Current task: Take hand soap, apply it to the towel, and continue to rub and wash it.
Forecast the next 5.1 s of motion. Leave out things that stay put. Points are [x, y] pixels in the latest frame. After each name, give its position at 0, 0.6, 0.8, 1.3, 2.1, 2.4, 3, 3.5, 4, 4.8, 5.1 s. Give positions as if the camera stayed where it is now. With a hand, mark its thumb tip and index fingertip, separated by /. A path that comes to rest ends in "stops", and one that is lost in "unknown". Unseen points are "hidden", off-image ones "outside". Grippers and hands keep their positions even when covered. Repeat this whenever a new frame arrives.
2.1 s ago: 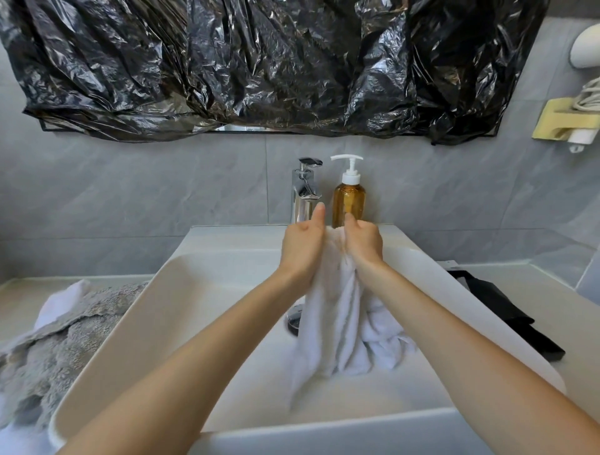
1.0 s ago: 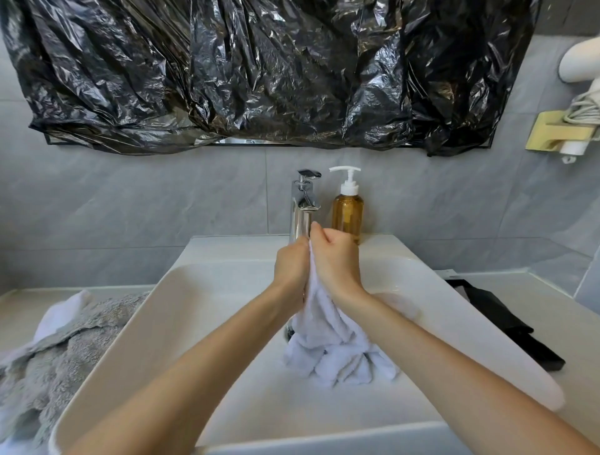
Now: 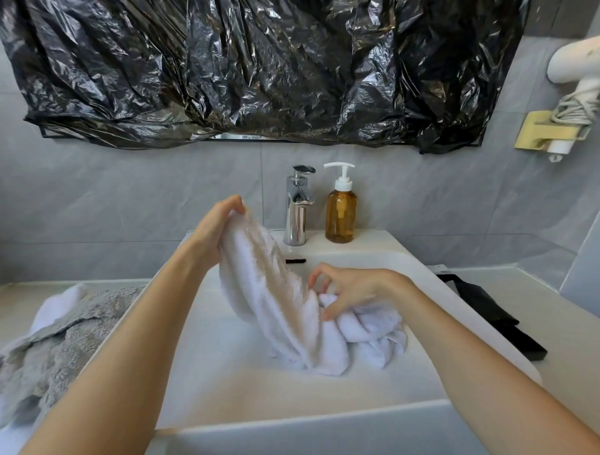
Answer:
white towel: [295, 310] [323, 293] [316, 297] [304, 313] [309, 263] [300, 244] [305, 322] [307, 293] [323, 324] [302, 303] [320, 289]
left hand: [249, 210]/[246, 216] [319, 251]/[323, 281] [316, 245]/[319, 256] [287, 259]/[298, 269] [235, 209]/[235, 208] [213, 155]/[217, 158] [285, 302]/[281, 288] [263, 235]/[264, 248] [319, 235]/[328, 256] [283, 211]/[296, 235] [313, 236]/[312, 262]
right hand: [319, 320]/[308, 292] [349, 238]/[334, 225] [340, 235]/[348, 229] [321, 290]/[337, 290] [381, 195]/[387, 194] [405, 171]/[408, 173] [342, 263]/[345, 265] [341, 224]/[335, 242] [336, 232]/[322, 245] [301, 225]/[305, 249] [349, 189]/[337, 207]

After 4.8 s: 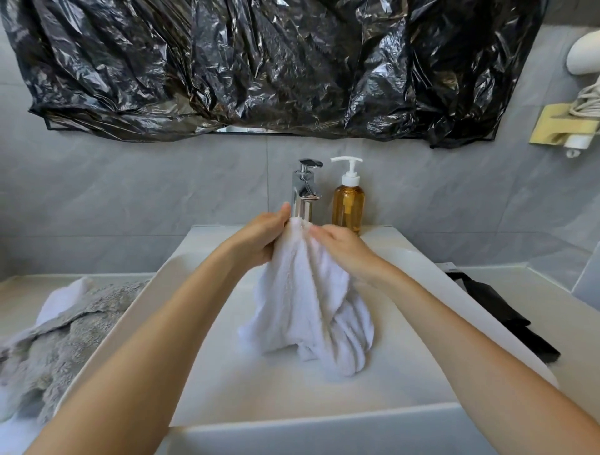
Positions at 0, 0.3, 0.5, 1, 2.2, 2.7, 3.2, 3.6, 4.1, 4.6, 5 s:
white towel: [307, 300] [327, 285] [321, 287] [331, 301] [329, 315] [319, 294] [306, 276] [318, 320] [311, 294] [299, 295] [311, 318]
left hand: [289, 206]/[303, 230] [320, 231]/[318, 258] [301, 218]/[309, 232] [324, 216]/[334, 229] [319, 217]/[331, 235] [320, 212]/[327, 226] [261, 192]/[271, 207] [306, 215]/[322, 238] [315, 200]/[311, 237] [262, 197]/[264, 228] [305, 213]/[320, 230]
right hand: [307, 220]/[311, 245] [357, 183]/[344, 202] [341, 194]/[330, 215] [359, 208]/[350, 233] [340, 206]/[327, 229] [338, 200]/[322, 212] [326, 188]/[322, 209] [329, 211]/[317, 233] [323, 210]/[314, 203] [304, 213]/[307, 220] [325, 208]/[312, 233]

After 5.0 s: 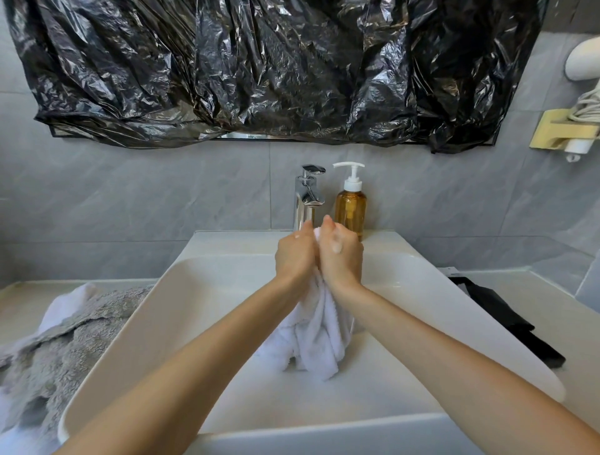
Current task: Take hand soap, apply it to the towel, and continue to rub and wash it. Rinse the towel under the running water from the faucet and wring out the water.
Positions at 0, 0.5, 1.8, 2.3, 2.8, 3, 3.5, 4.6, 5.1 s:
white towel: [315, 324] [323, 317] [320, 330] [317, 317] [330, 307] [335, 293] [316, 305] [315, 299] [317, 297]
left hand: [309, 219]/[324, 235] [318, 312]/[329, 266] [312, 227]/[324, 248] [305, 226]/[304, 250] [335, 207]/[333, 240] [339, 238]/[340, 266] [309, 207]/[306, 227] [299, 242]/[290, 238] [300, 231]/[296, 221]
right hand: [329, 214]/[316, 239] [337, 245]/[351, 243] [327, 222]/[318, 248] [318, 221]/[318, 249] [345, 208]/[336, 228] [368, 196]/[355, 214] [312, 230]/[298, 243] [334, 220]/[333, 224] [314, 172]/[315, 163]

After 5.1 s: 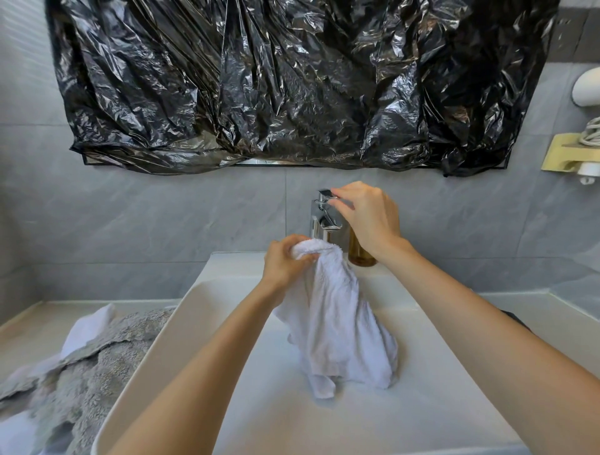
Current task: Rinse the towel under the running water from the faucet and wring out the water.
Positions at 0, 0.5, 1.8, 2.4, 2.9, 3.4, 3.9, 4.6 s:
white towel: [336, 321] [335, 322] [333, 320] [347, 344] [342, 326] [342, 345] [335, 355] [335, 320]
left hand: [317, 254]/[313, 244] [316, 254]/[313, 245] [317, 254]/[316, 254] [323, 246]/[329, 259] [314, 235]/[320, 251] [325, 256]/[330, 264] [304, 245]/[319, 261] [322, 250]/[315, 254]
right hand: [332, 198]/[332, 188] [332, 188]/[336, 189] [340, 243]/[331, 260] [333, 241]/[325, 263] [343, 237]/[341, 256] [355, 241]/[344, 254] [319, 244]/[315, 260] [331, 233]/[335, 248]

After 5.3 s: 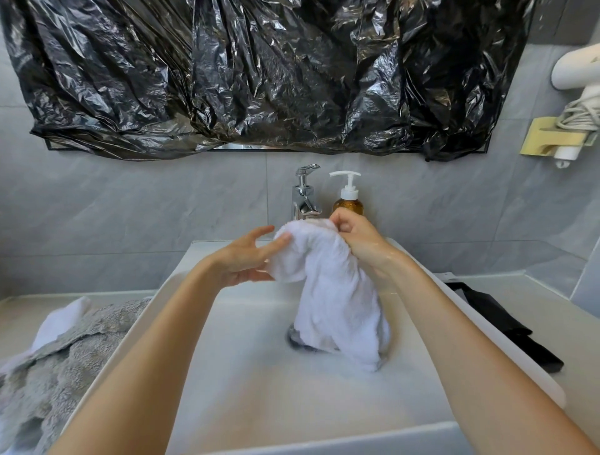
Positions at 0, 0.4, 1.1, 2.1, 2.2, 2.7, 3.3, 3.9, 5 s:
white towel: [336, 293] [332, 290] [323, 321] [330, 287] [330, 306] [333, 343] stops
left hand: [292, 236]/[282, 232] [271, 230]/[265, 217] [285, 237]/[278, 245] [273, 195]/[280, 207] [273, 216]/[274, 225] [307, 239]/[316, 250] [297, 236]/[313, 250] [305, 242]/[312, 253] [311, 246]/[320, 257]
right hand: [321, 236]/[329, 233] [323, 235]/[351, 230] [312, 258]/[322, 279] [343, 206]/[333, 218] [334, 238]/[328, 243] [320, 226]/[310, 248] [317, 229]/[304, 245] [310, 226]/[301, 251] [326, 221]/[312, 236]

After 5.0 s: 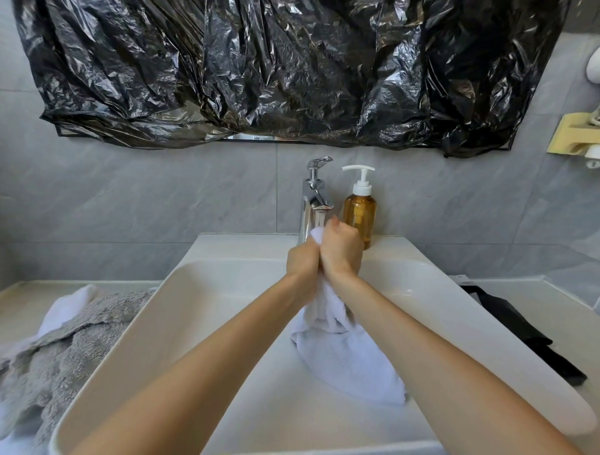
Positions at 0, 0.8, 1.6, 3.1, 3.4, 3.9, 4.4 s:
white towel: [337, 342] [329, 301] [323, 316] [323, 328] [310, 325] [323, 307] [320, 341]
left hand: [320, 242]/[329, 254] [260, 193]/[257, 212] [306, 220]/[314, 251] [317, 229]/[334, 243] [289, 204]/[311, 234] [310, 235]/[312, 256] [311, 245]/[312, 252]
right hand: [337, 217]/[322, 232] [316, 256]/[315, 263] [326, 235]/[332, 243] [342, 225]/[337, 241] [309, 221]/[310, 257] [360, 192]/[355, 202] [321, 214]/[325, 220]

